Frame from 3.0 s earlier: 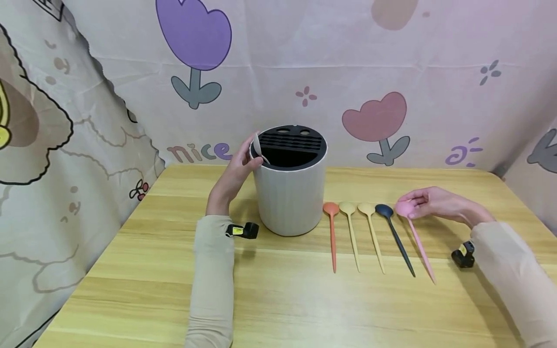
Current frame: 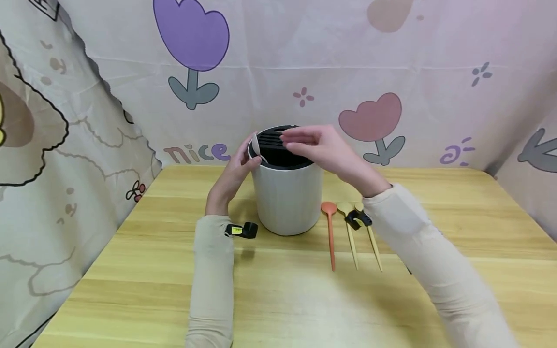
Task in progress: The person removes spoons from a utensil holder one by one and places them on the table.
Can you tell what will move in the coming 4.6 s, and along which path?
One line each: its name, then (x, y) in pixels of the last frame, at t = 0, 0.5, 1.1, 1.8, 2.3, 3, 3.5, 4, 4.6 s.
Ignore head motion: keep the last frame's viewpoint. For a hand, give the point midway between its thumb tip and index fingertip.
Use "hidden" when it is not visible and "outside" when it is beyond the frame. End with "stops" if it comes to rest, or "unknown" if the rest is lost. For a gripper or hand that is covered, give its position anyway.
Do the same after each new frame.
white plastic spoon: (262, 159) (255, 143) (257, 145) (271, 155) (279, 149) (287, 128) hidden hidden (319, 172)
right hand: (279, 140) (246, 142) (247, 140) (266, 129) (275, 116) (287, 89) unknown

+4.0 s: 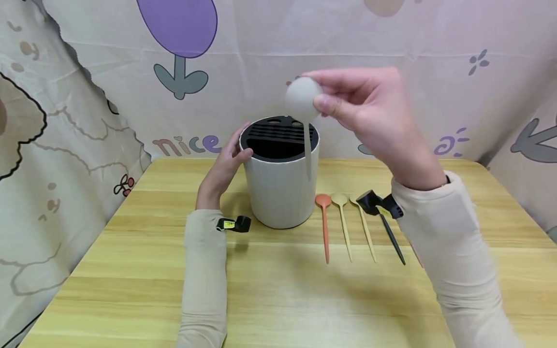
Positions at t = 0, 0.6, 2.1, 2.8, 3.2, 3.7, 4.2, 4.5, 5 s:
white plastic spoon: hidden (313, 165) (377, 214) (401, 217) (414, 219) (426, 222) (429, 224) (427, 222) (424, 222)

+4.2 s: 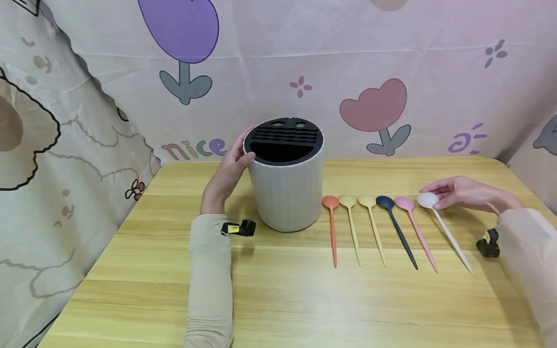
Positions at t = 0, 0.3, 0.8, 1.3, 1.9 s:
right hand: (427, 202) (424, 202) (422, 200) (429, 196) (427, 189)

